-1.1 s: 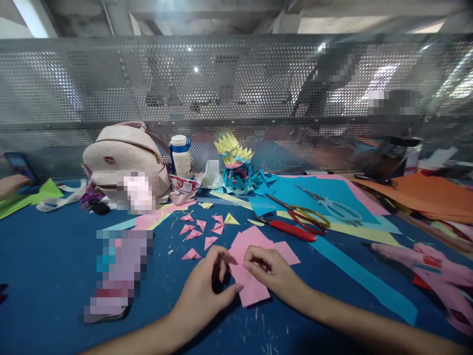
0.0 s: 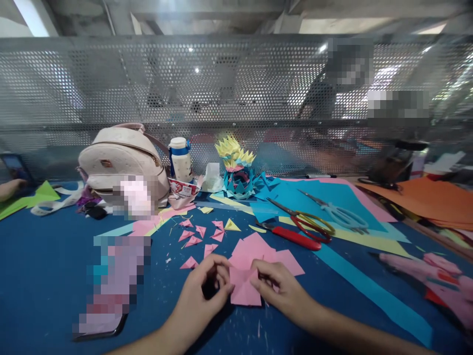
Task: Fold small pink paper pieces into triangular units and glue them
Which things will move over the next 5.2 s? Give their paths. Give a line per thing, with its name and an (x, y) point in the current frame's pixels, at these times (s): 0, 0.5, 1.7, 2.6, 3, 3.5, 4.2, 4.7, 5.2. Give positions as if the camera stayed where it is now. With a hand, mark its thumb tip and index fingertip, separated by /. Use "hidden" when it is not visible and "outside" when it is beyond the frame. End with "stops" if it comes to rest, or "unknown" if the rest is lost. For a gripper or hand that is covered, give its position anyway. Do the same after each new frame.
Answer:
small pink paper square: (245, 287) (246, 294) (243, 298) (245, 296) (245, 302) (240, 293) (239, 300) (241, 305) (241, 307)
left hand: (235, 283)/(232, 271) (243, 298)/(239, 276) (238, 300)/(235, 288) (240, 313)/(237, 294) (239, 311)/(235, 302) (236, 298)/(233, 289) (236, 299)/(237, 293) (242, 303)/(230, 315) (240, 295)/(226, 317)
right hand: (244, 277)/(263, 287) (247, 276)/(265, 289) (249, 291)/(266, 299) (249, 284)/(269, 297) (247, 290)/(267, 304) (247, 284)/(264, 304) (243, 294)/(249, 305) (245, 296)/(263, 315) (243, 302)/(260, 312)

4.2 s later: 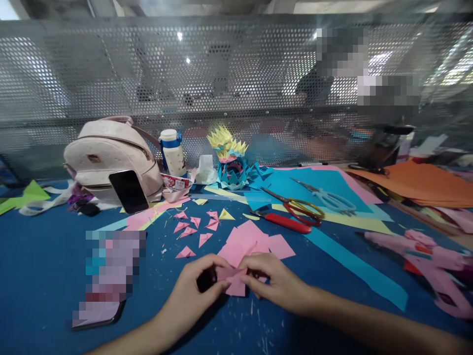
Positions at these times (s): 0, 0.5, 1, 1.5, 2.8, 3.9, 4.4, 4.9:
left hand: (230, 280)/(231, 275) (235, 284)/(225, 295) (233, 276)/(220, 297) (230, 275)/(221, 295) (176, 166)/(175, 158) unknown
right hand: (237, 276)/(243, 285) (238, 277)/(256, 293) (236, 282)/(254, 291) (236, 281)/(256, 291) stops

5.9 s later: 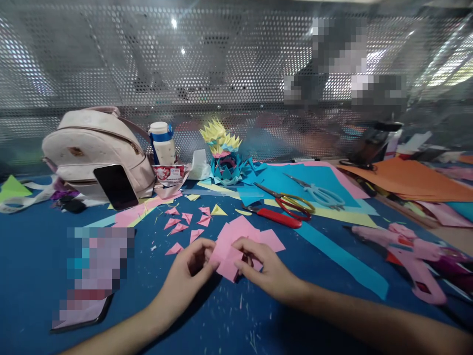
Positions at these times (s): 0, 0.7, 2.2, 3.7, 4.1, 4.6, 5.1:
small pink paper square: (227, 260) (228, 280) (230, 287) (229, 289) (232, 287) (226, 278) (225, 281)
left hand: (222, 260)/(221, 253) (223, 266)/(220, 274) (230, 290)/(233, 294) (221, 325)/(229, 303) (217, 295)/(234, 283) (222, 279)/(224, 276) (219, 265)/(217, 270)
right hand: (230, 263)/(233, 263) (231, 270)/(223, 261) (240, 290)/(233, 290) (241, 289)/(250, 289) (237, 290)/(252, 281) (232, 277)/(237, 277) (238, 275)/(251, 278)

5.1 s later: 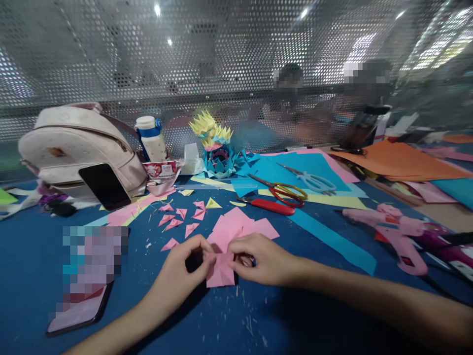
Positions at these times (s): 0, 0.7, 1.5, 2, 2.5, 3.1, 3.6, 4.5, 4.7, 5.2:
small pink paper square: (221, 270) (224, 264) (228, 285) (230, 277) stops
left hand: (214, 256)/(213, 261) (219, 261)/(217, 252) (213, 266)/(225, 272) (212, 286)/(227, 277) (212, 285)/(226, 276) (213, 285)/(225, 277) (216, 291)/(229, 276) (217, 289)/(233, 275) (214, 291)/(234, 277) (210, 291)/(232, 274)
right hand: (234, 263)/(246, 266) (232, 263)/(249, 264) (233, 266)/(243, 269) (231, 266)/(231, 267) (231, 272)/(229, 269) (232, 270)/(227, 268) (233, 267)/(229, 269) (247, 291)/(248, 281) (251, 284)/(248, 282) (247, 283)/(250, 284)

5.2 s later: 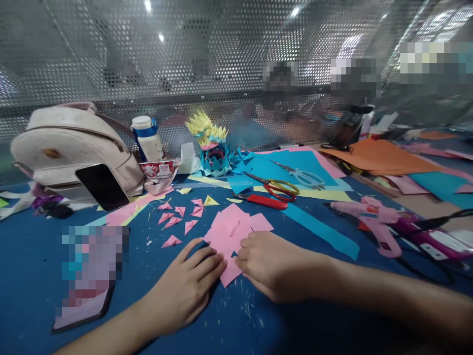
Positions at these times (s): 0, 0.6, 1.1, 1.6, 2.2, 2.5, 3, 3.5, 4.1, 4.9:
small pink paper square: (229, 271) (227, 271) (228, 272) (235, 278) stops
left hand: (211, 282)/(231, 264) (226, 256)/(224, 253) (228, 260)/(228, 246) (231, 280)/(223, 281) (226, 291)/(231, 277) (222, 285)/(230, 274) (224, 285)/(230, 275) (223, 284)/(229, 274) (224, 287)/(231, 274) (224, 290)/(233, 273)
right hand: (246, 272)/(248, 274) (245, 270)/(250, 275) (233, 265)/(237, 258) (233, 258)/(231, 261) (236, 264)/(227, 250) (236, 264)/(232, 264) (241, 262)/(231, 266) stops

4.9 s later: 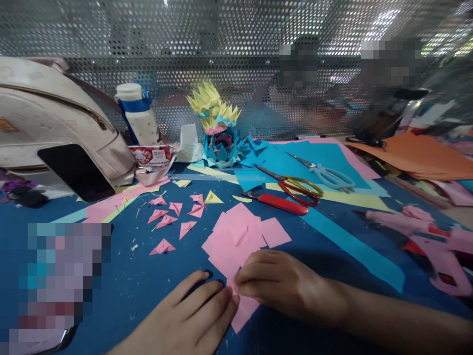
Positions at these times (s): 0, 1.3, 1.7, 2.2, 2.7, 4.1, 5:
small pink paper square: (244, 309) (242, 309) (241, 310) (244, 306) (242, 307) (245, 307) (248, 321)
left hand: (225, 330)/(238, 301) (225, 333)/(238, 298) (228, 330)/(240, 296) (225, 327)/(241, 300) (228, 293)/(238, 290) (242, 327)/(238, 304) outside/(244, 331)
right hand: (248, 292)/(237, 296) (246, 295)/(234, 287) (243, 301)/(233, 288) (261, 300)/(265, 297) (260, 305)/(263, 298) (235, 290)/(236, 289) (244, 297)/(246, 298)

